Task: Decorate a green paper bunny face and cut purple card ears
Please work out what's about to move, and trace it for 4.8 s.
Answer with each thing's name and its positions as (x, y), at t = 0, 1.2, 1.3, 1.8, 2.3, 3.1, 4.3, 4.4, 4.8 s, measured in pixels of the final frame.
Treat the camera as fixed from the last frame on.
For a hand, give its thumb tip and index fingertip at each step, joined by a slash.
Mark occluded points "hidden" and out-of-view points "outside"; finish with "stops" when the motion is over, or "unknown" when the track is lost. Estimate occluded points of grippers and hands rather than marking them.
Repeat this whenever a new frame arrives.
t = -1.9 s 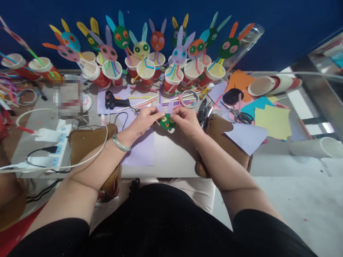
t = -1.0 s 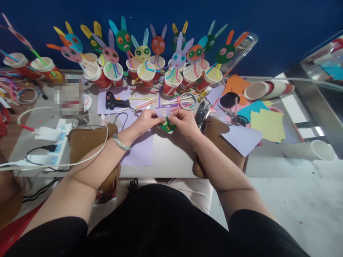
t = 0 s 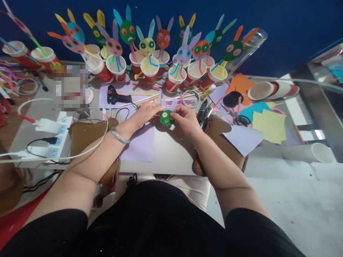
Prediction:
left hand: (168, 108)/(162, 114) (171, 116)/(162, 116) (169, 115)/(161, 115) (169, 114)/(160, 114) stops
right hand: (167, 114)/(173, 114) (171, 107)/(177, 113) (172, 106)/(178, 112) (170, 107)/(175, 112) (170, 108)/(176, 113) (168, 110)/(174, 114) (167, 113)/(172, 111) stops

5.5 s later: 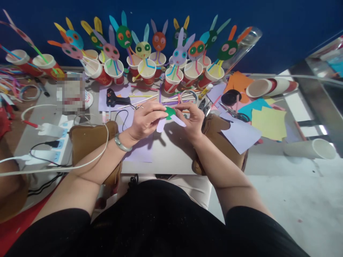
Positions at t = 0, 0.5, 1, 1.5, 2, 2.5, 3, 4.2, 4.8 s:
green paper bunny face with purple ears: (169, 113) (168, 112) (165, 112) (165, 114) (164, 114) (164, 114) (164, 112) (166, 114) (165, 122)
left hand: (165, 117)/(163, 118) (165, 117)/(165, 117) (167, 112)/(160, 111) (167, 113)/(160, 112) (164, 108)/(157, 113) (165, 107)/(157, 113) (162, 108)/(157, 112) (162, 99)/(156, 104) (133, 102)/(130, 112)
right hand: (171, 108)/(174, 108) (172, 110)/(176, 120) (173, 105)/(174, 109) (168, 111)/(172, 115) (164, 112)/(170, 115) (164, 111)/(171, 116) (164, 111)/(172, 116) (168, 111)/(174, 114) (177, 117)/(178, 116)

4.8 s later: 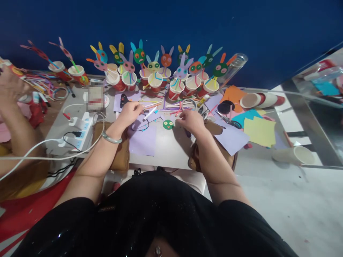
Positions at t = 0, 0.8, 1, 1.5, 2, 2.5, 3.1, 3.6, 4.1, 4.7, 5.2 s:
bunch of white straws: hidden hidden hidden (157, 103) (163, 108) (160, 113) (154, 107) stops
black pens: hidden (186, 128) (186, 128) (186, 128) (186, 128) (186, 128) (186, 128) (186, 128) (186, 128) (185, 127) (214, 118)
left hand: (143, 106)/(140, 113) (161, 125)/(159, 126) (158, 114)/(159, 116) (152, 102)/(152, 102) (156, 100)/(157, 104) (168, 112)/(164, 116) (159, 108)/(161, 108) stops
right hand: (178, 121)/(179, 119) (179, 109)/(178, 106) (174, 106)/(171, 105) (175, 107)/(170, 106) (186, 88)/(183, 87) (158, 131)/(153, 130) (191, 138)/(191, 139) (183, 146)/(186, 143) (188, 135)/(190, 136) (189, 134)/(192, 136) (213, 124)/(217, 127)

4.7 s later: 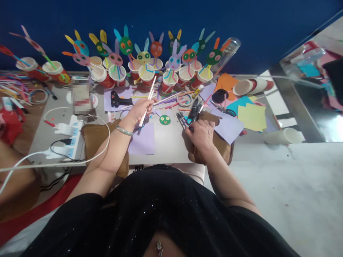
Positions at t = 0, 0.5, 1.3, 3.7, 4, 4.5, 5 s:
small blue paper scraps: (189, 121) (189, 121) (189, 121) (189, 121) (187, 120) (185, 119) (183, 117)
black pens: (182, 121) (210, 109) hidden (209, 109) stops
right hand: (187, 127)/(190, 129) (209, 115)/(213, 118) (190, 121)/(189, 117) (161, 153)/(148, 146) (188, 116)/(188, 115) (188, 118)/(187, 119) (181, 118)/(185, 115)

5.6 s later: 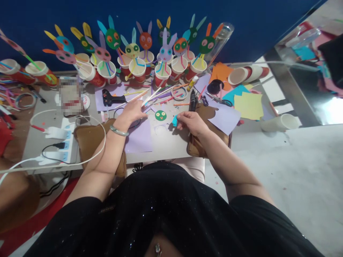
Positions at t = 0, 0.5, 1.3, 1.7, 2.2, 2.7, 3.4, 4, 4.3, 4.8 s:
bunch of white straws: (150, 99) (147, 98) (139, 93) (129, 83) (136, 90) (149, 106) (148, 104) (148, 103) (141, 95) (132, 84)
rectangular purple paper sheet: (139, 136) (139, 136) (139, 136) (139, 136) (139, 136) (133, 136) (131, 130) (132, 134) (136, 137) (136, 137)
small blue paper scraps: (175, 121) (171, 120) (137, 128) stops
left hand: (146, 117)/(143, 110) (139, 113)/(141, 108) (134, 108)/(137, 102) (127, 104)/(128, 100) (135, 107)/(133, 111) (140, 121)/(137, 124) (138, 118)/(136, 120) (146, 115)/(137, 117) (137, 107)/(135, 109) (129, 96)/(128, 98)
right hand: (171, 115)/(177, 119) (166, 121)/(172, 118) (149, 135)/(144, 127) (146, 141)/(143, 134) (150, 149)/(151, 143) (138, 161)/(135, 142) (129, 170)/(121, 157) (134, 164)/(132, 154) (144, 159)/(145, 149) (145, 156)/(144, 144)

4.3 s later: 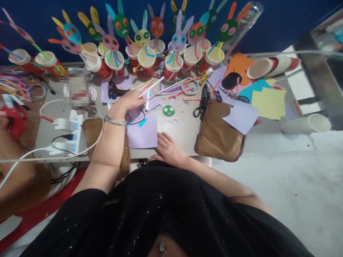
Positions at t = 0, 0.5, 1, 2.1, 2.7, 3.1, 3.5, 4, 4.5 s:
bunch of white straws: (149, 89) (140, 76) (155, 91) (139, 85) (135, 84) (138, 88) (132, 96) stops
purple card with scalloped cut edge: (242, 116) (242, 116) (242, 116) (244, 115) (242, 111) (216, 118) (197, 133) (191, 134) (183, 135)
left hand: (144, 101)/(142, 103) (136, 89)/(135, 91) (146, 98)/(146, 102) (142, 92)/(138, 88) (130, 91)/(131, 86) (131, 92)/(133, 87) (163, 112)/(165, 109) (166, 120)/(165, 123) (167, 112)/(165, 114)
right hand: (150, 155)/(151, 144) (150, 152)/(150, 140) (145, 156)/(144, 142) (235, 130)/(237, 121) (243, 124)/(238, 129) (206, 131)/(206, 136) (179, 137)/(177, 136) (167, 141)/(168, 141) (175, 119)/(175, 121)

